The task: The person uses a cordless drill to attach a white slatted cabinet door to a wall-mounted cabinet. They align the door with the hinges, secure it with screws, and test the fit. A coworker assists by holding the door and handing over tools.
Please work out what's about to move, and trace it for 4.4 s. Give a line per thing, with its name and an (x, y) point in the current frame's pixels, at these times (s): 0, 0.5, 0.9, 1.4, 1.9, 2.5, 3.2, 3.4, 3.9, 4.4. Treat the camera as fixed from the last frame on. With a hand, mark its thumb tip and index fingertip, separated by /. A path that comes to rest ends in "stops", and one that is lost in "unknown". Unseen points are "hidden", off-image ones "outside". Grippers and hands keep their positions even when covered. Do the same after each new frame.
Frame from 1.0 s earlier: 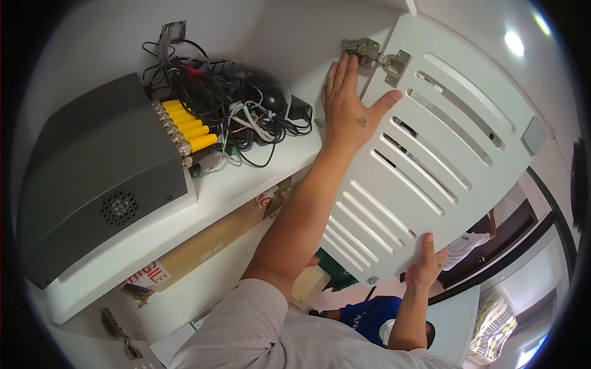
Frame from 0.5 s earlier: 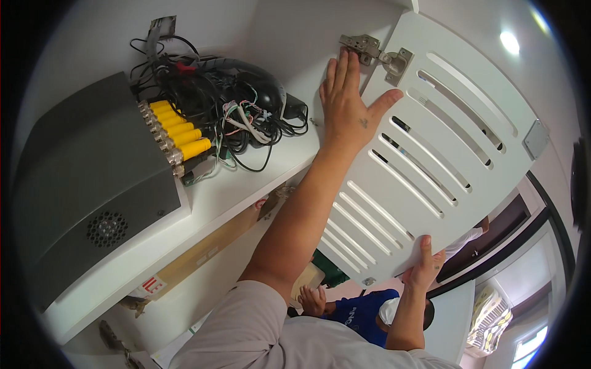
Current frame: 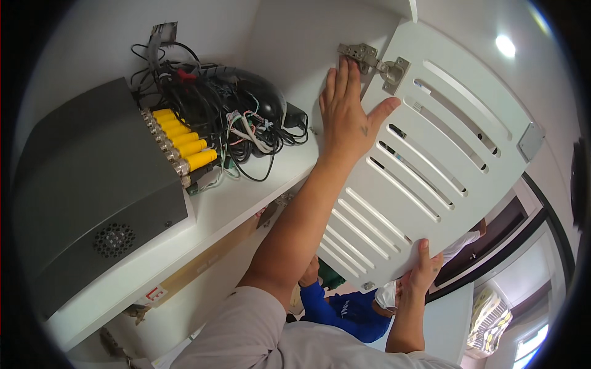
white slatted cabinet door: (421, 162) (425, 160) (424, 163) (425, 161) (424, 162) (424, 161) (424, 162) (424, 162) (421, 172) (396, 191)

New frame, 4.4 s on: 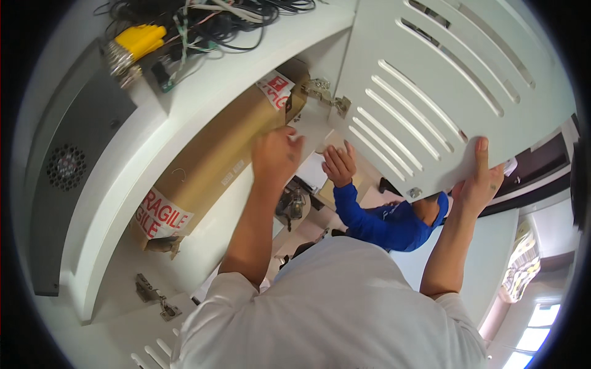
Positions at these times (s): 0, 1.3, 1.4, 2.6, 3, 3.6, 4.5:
white slatted cabinet door: (443, 74) (449, 139) (448, 139) (436, 144) stops
left hand: (308, 138)/(300, 132) (339, 162)/(339, 164) (331, 177)/(331, 179) (293, 182)/(293, 181) (292, 184)/(292, 184) (295, 183)/(293, 183) (320, 177)/(323, 179)
right hand: (483, 137)/(485, 129) (484, 135)/(489, 126) (482, 139)/(485, 128) (484, 130)/(485, 130) (482, 131)/(481, 131) (479, 139)/(471, 141) (485, 131)/(474, 139)

